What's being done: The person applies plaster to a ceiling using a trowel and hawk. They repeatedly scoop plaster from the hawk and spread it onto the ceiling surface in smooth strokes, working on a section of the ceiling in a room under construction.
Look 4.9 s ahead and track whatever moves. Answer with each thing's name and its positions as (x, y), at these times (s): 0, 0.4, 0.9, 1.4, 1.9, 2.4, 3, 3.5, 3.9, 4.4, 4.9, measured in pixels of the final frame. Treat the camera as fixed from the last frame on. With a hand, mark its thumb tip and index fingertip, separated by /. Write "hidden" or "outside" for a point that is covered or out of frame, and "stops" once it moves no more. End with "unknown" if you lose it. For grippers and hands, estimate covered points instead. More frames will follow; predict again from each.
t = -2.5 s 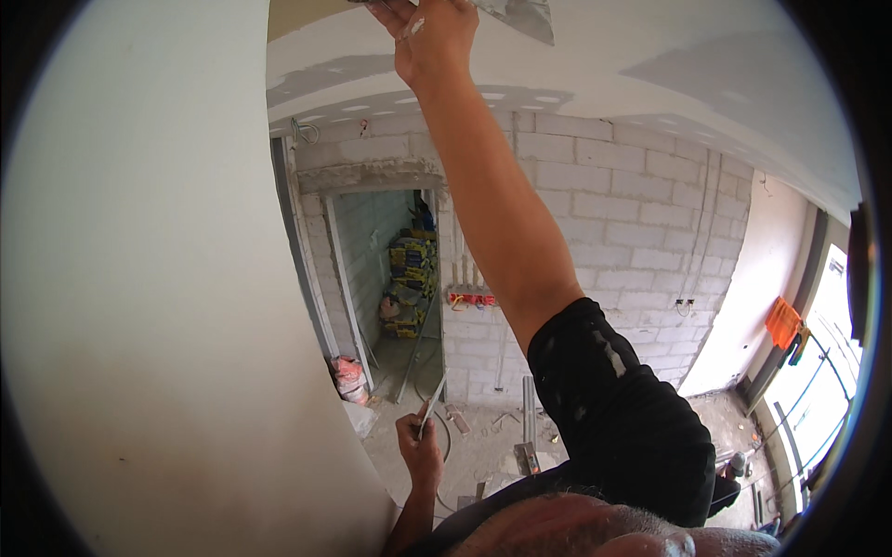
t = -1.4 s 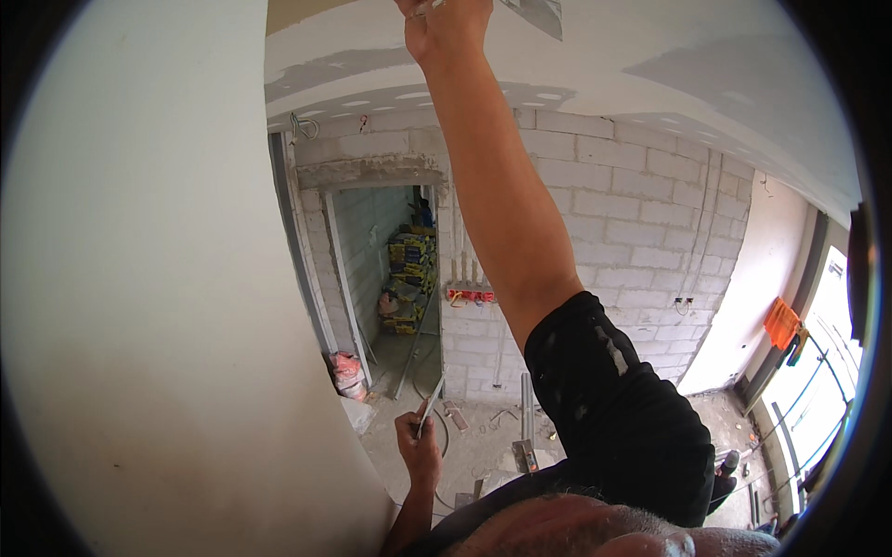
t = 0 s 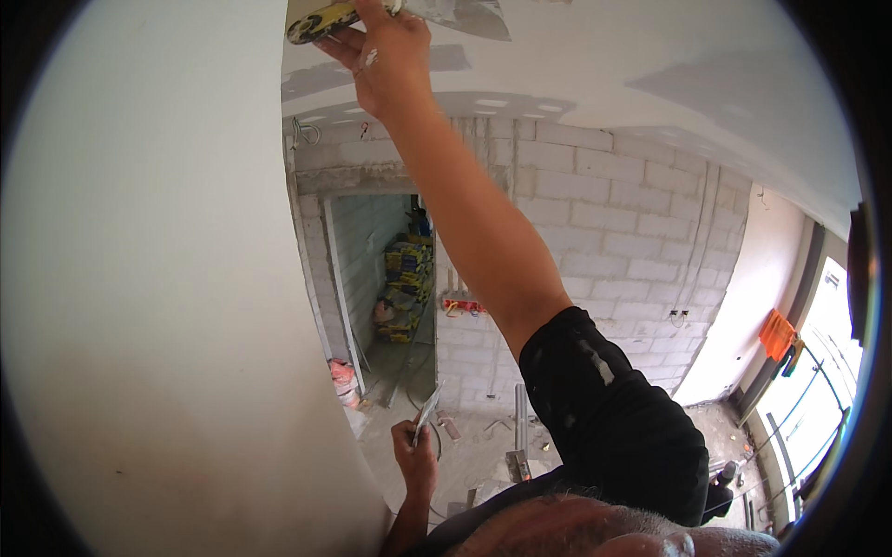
putty knife with yellow-black handle: (432, 10) (530, 8) (547, 6) (549, 7) (555, 10) (542, 9) (473, 7) outside (517, 5) (534, 7) (512, 10)
right hand: outside/(343, 1) outside outside outside outside outside outside outside outside outside outside

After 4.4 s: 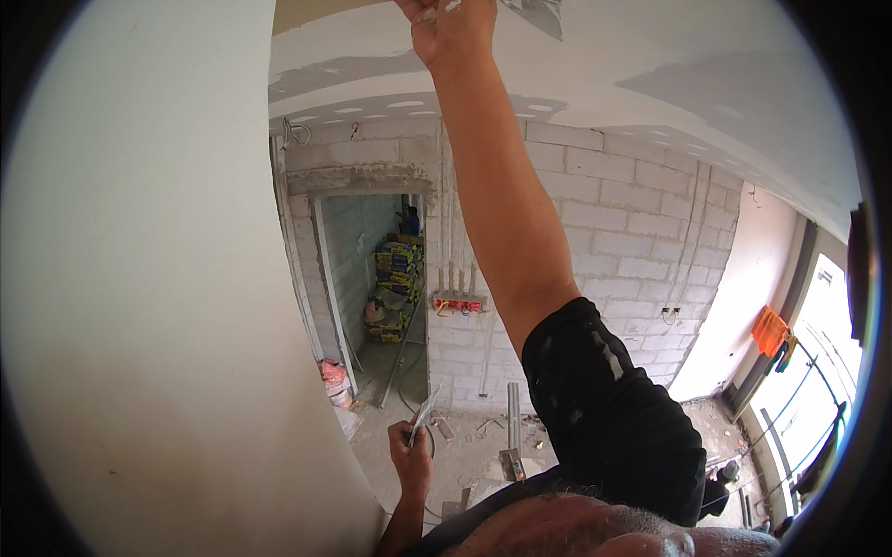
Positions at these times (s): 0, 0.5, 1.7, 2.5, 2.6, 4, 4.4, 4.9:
putty knife with yellow-black handle: (523, 8) (501, 11) (479, 178) (487, 419) (486, 420) (522, 415) (532, 414) (530, 415)
left hand: (421, 429)/(413, 431) (419, 430)/(411, 432) (414, 427)/(403, 422) (419, 418)/(421, 404) (418, 419)/(419, 404) outside outside outside
right hand: outside outside (456, 208)/(449, 215) (491, 409)/(502, 432) (491, 410)/(501, 431) (533, 420)/(527, 433) (541, 421)/(534, 433) (540, 422)/(532, 435)

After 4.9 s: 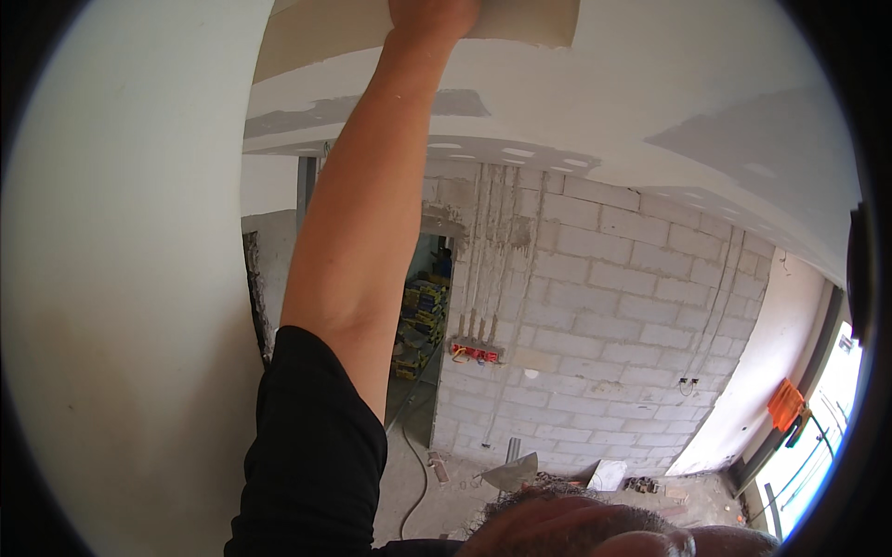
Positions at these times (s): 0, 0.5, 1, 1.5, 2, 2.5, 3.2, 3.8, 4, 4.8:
putty knife with yellow-black handle: (514, 476) (516, 479) (515, 481) (513, 482) (512, 487) (529, 488) (530, 487) (527, 490) (526, 490) (523, 496)
rectangular plaster-smeared metal scraper: hidden hidden hidden (522, 21) (522, 15) hidden hidden hidden hidden (562, 12)
left hand: outside outside outside outside (476, 20)/outside outside outside outside outside (526, 11)/(535, 7)
right hand: (524, 485)/(513, 497) (525, 488)/(513, 499) (524, 489)/(513, 501) (522, 491)/(512, 504) (523, 494)/(514, 506) (541, 494)/(530, 509) (538, 494)/(528, 507) (538, 496)/(528, 508) (537, 497)/(527, 509) (531, 501)/(521, 514)

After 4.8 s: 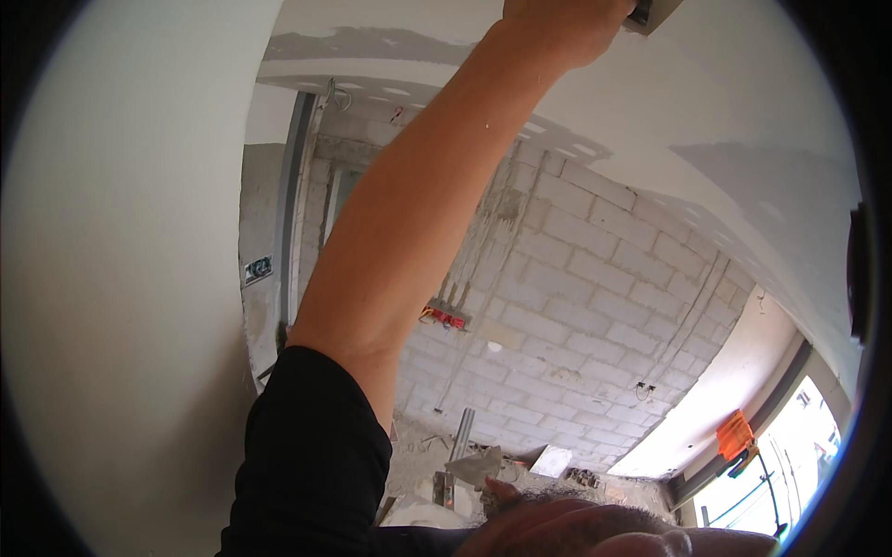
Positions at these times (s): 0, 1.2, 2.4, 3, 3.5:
putty knife with yellow-black handle: (482, 472) (590, 295) (517, 46) (597, 78) (578, 178)
rectangular plaster-smeared metal scraper: (640, 14) (367, 182) (361, 251) (369, 245) (388, 280)
left hand: (605, 0)/outside (350, 203)/(348, 183) (345, 259)/(344, 240) (348, 251)/(349, 243) (361, 273)/(360, 246)
right hand: (490, 478)/(477, 490) (582, 323)/(577, 312) (507, 62)/(524, 45) (595, 80)/(578, 76) (581, 220)/(582, 195)

